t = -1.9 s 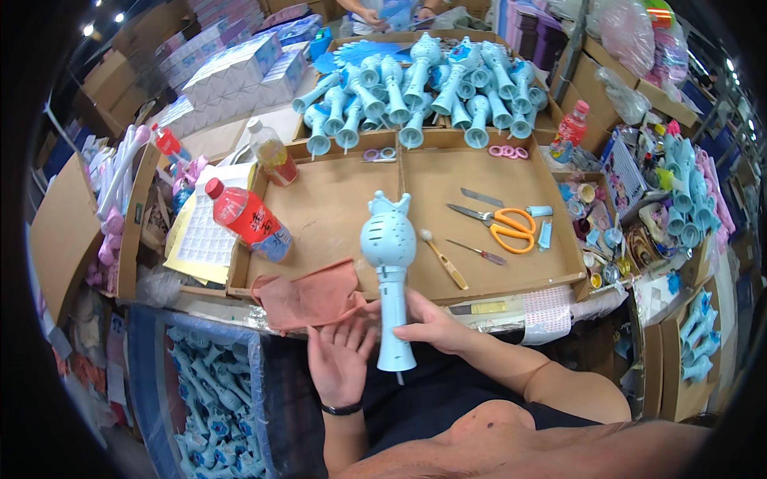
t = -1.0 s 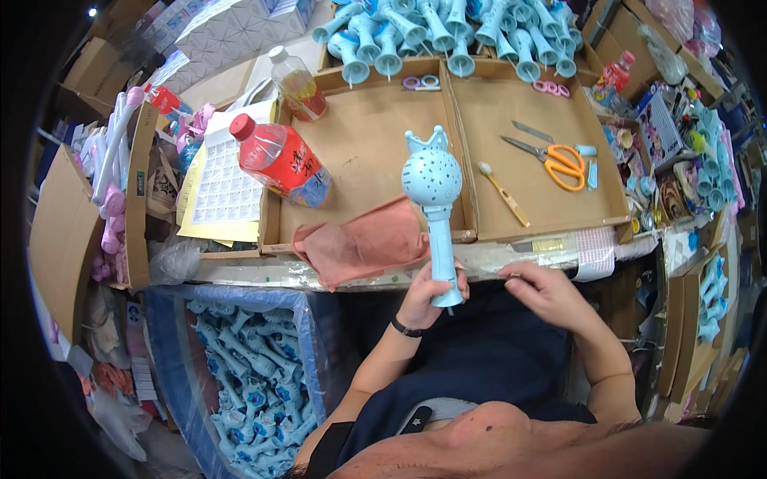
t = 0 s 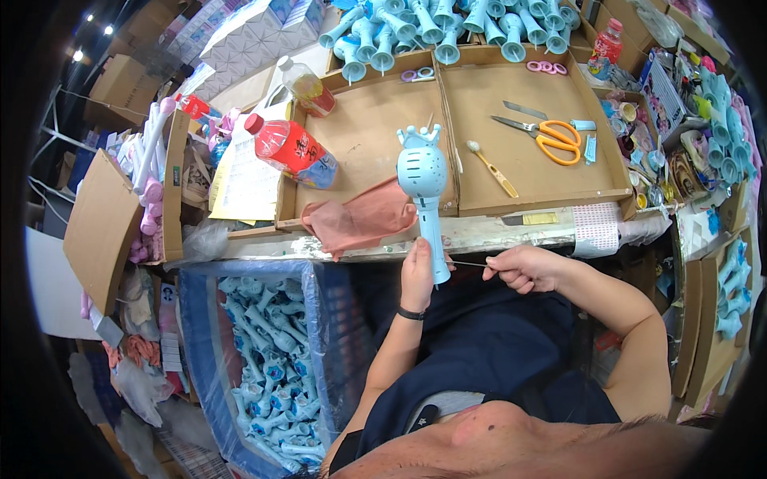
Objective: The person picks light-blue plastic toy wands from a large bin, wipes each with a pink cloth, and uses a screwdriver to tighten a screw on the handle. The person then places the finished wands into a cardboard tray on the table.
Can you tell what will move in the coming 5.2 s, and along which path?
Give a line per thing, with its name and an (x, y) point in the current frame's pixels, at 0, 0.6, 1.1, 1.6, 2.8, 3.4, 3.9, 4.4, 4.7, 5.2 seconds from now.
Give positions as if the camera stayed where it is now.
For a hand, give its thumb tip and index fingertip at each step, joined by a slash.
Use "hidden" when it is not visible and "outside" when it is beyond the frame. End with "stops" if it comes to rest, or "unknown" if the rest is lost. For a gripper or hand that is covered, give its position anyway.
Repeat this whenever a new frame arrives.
light-blue crowned toy wand: (427, 204) (438, 205) (431, 204) (420, 202) (407, 177) stops
light-blue crowned toy wand: hidden hidden hidden hidden (731, 321) (738, 279) (561, 201) (504, 207) (491, 208) (494, 210)
small screwdriver: (484, 266) (491, 256) (498, 273) (491, 275) hidden hidden hidden (544, 266) (533, 292) (533, 297)
left hand: (418, 238)/(442, 239) (446, 245)/(450, 242) (448, 245)/(449, 242) (442, 235)/(457, 234) (380, 204)/(418, 201) (386, 214)/(431, 205) (503, 267)/(513, 249) (497, 256)/(506, 234) (480, 246)/(497, 242) (477, 241)/(498, 244)
right hand: (487, 262)/(485, 277) (498, 267)/(505, 258) (504, 288)/(504, 275) (486, 288)/(490, 286) (716, 227)/(720, 225) (742, 274)/(733, 275) (542, 268)/(546, 250) (532, 284)/(523, 268) (534, 296)/(515, 301) (538, 302)/(519, 312)

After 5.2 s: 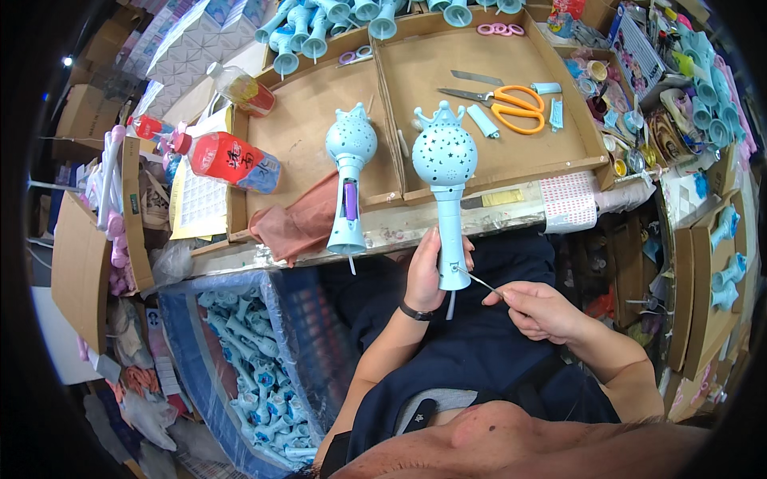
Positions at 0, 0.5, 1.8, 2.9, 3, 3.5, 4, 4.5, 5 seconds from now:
light-blue crowned toy wand: (448, 194) (454, 196) (459, 199) (432, 192) (433, 191) (469, 184) (756, 216) (732, 226) hidden
small screwdriver: (496, 292) (500, 293) (507, 271) (526, 252) (529, 245) (541, 228) (660, 217) (716, 210) (506, 156)
light-blue battery cover: (452, 230) (457, 231) hidden hidden hidden (458, 220) (466, 236) (476, 251) (447, 258)
left hand: (433, 230)/(458, 230) (438, 232)/(455, 217) (451, 239)/(454, 219) (465, 234)/(478, 224) (470, 235)/(478, 226) (448, 220)/(455, 215) (455, 233)/(463, 234) (457, 246)/(493, 241) (433, 258)/(462, 239)
right hand: (506, 293)/(487, 304) (511, 292)/(491, 306) (516, 277)/(520, 268) (498, 275)/(511, 272) (486, 276)/(509, 266) (509, 270)/(530, 255) (745, 240)/(740, 242) (719, 219)/(721, 223) (504, 182)/(511, 164)

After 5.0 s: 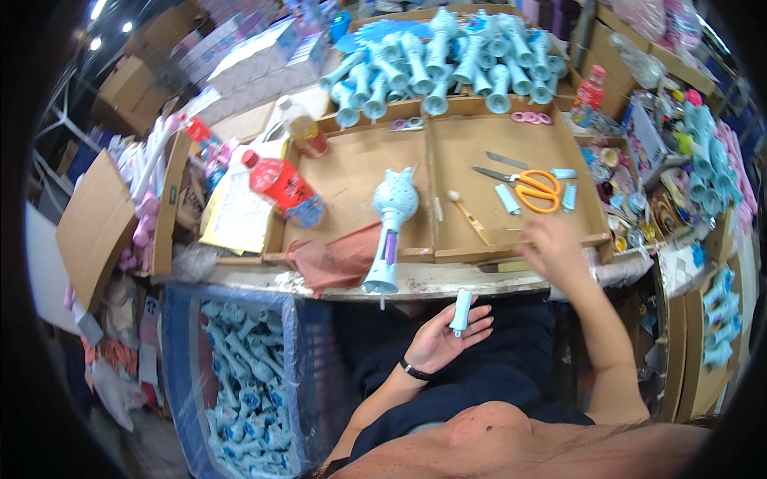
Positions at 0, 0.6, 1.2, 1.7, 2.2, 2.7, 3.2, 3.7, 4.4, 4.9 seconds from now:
light-blue crowned toy wand: (392, 223) (392, 223) (378, 215) (390, 226) (400, 231) (407, 231) (425, 258) stops
light-blue battery cover: (461, 311) (473, 284) (465, 295) (459, 298) (452, 273) (449, 281) (461, 300) (442, 293) (433, 284) (430, 283)
left hand: (450, 309)/(477, 297) (418, 288)/(443, 283) (362, 260)/(346, 239) (386, 279)/(359, 249) (429, 311)/(422, 273) (415, 277)/(433, 263) (430, 287)/(443, 279) (433, 289)/(438, 271) (448, 302)/(442, 273) (443, 297)/(444, 272)
right hand: (519, 251)/(526, 236) (475, 312)/(473, 297) (465, 325)/(463, 309) (460, 325)/(457, 310) (457, 304)/(453, 289) (454, 312)/(452, 296) (471, 322)/(473, 304) (453, 321)/(451, 304) (450, 318)/(439, 293) (552, 226)/(556, 213)

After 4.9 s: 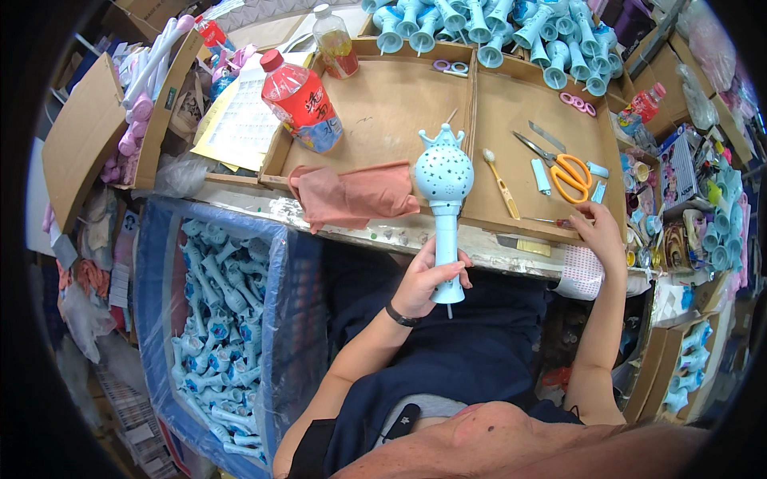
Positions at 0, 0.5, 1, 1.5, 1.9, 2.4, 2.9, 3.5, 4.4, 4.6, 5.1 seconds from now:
small screwdriver: (554, 222) (553, 217) (535, 251) (499, 288) (503, 300) (501, 279) (511, 302) (499, 268) (557, 184) (572, 183) (568, 194)
light-blue battery cover: (446, 243) (445, 239) (453, 238) (453, 238) (438, 236) (438, 238) (454, 243) (451, 239) (538, 198) (561, 194) (553, 195)
left hand: (458, 263)/(461, 235) (458, 260)/(459, 226) (468, 256)/(466, 229) (466, 255)/(462, 227) (430, 256)/(459, 221) (431, 260)/(459, 221) (471, 259)/(465, 229) (458, 253)/(466, 226) (441, 236)/(455, 222) (447, 240)/(456, 224) (438, 234)/(455, 226)
right hand: (574, 218)/(580, 206) (566, 224)/(572, 218) (527, 278)/(520, 262) (490, 302)/(489, 284) (491, 313)/(492, 297) (506, 302)/(512, 279) (520, 313)/(525, 303) (510, 293)/(506, 277) (558, 215)/(553, 204) (572, 207)/(573, 196) (562, 206)/(564, 198)

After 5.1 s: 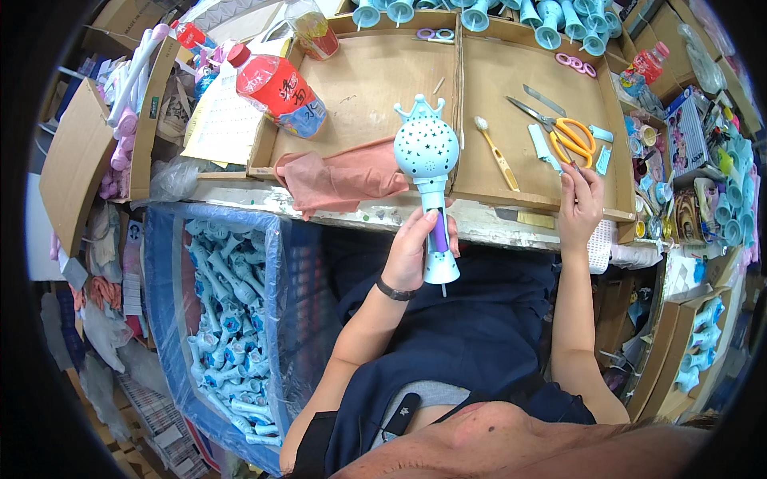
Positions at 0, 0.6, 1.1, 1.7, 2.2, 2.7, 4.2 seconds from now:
small screwdriver: (570, 160) (567, 187) (465, 232) (462, 241) (462, 236) (509, 213) (512, 268)
light-blue battery cover: (554, 163) (545, 196) (453, 231) (450, 227) (447, 223) (445, 221) (453, 224)
left hand: (431, 211)/(450, 201) (439, 215)/(450, 198) (444, 232)/(452, 201) (446, 242)/(454, 200) (444, 242)/(452, 207) (460, 242)/(455, 199) (463, 238)/(457, 212)
right hand: (564, 175)/(566, 165) (562, 217)/(559, 203) (457, 264)/(461, 245) (458, 264)/(460, 251) (452, 265)/(460, 241) (492, 252)/(505, 220) (525, 269)/(531, 262)

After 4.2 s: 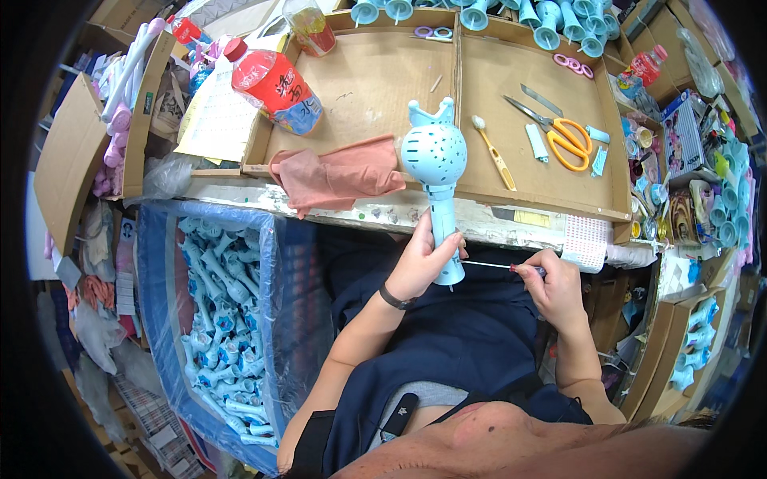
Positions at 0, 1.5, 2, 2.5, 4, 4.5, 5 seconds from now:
light-blue crowned toy wand: (440, 194) (432, 194) (432, 193) (433, 193) (423, 194) stops
small screwdriver: (508, 267) (494, 261) (493, 266) (495, 264) (487, 265) (483, 260) (480, 260)
left hand: (459, 237)/(454, 211) (452, 235)/(440, 203) (449, 229)/(441, 204) (429, 223)/(444, 209) (448, 232)/(439, 227) stops
right hand: (521, 269)/(527, 261) (506, 264)/(515, 264) (494, 273)/(503, 274) (504, 274)/(509, 261) (491, 275)/(497, 263) (487, 266)/(494, 261) (483, 266)/(493, 261)

